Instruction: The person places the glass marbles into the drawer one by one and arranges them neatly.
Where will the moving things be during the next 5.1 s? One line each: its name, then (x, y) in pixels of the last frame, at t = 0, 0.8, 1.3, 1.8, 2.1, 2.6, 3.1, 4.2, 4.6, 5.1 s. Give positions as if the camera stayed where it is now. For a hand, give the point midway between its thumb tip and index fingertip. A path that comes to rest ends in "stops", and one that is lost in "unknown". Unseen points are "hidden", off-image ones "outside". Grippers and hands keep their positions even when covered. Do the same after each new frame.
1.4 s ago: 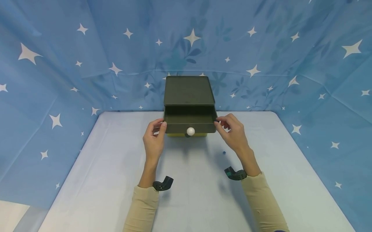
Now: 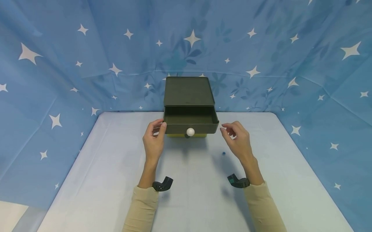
light blue glass marble: (224, 153) (224, 153) (224, 153) (224, 153) (224, 153) (224, 153) hidden (224, 153) (223, 149) (223, 143)
right hand: (225, 128) (228, 135) (227, 138) (227, 142) (227, 144) (226, 149) (226, 152) (227, 154) (226, 151) (224, 145)

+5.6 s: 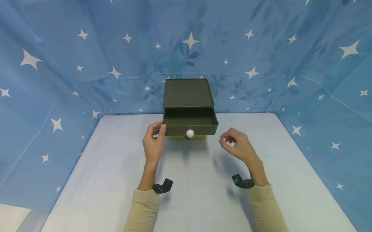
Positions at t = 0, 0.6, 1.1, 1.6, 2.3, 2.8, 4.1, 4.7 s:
light blue glass marble: (221, 139) (221, 132) (219, 124) (219, 123) (219, 123) hidden hidden hidden
right hand: (224, 141) (223, 134) (220, 124) (219, 124) (219, 124) (218, 126) (218, 126) (217, 120)

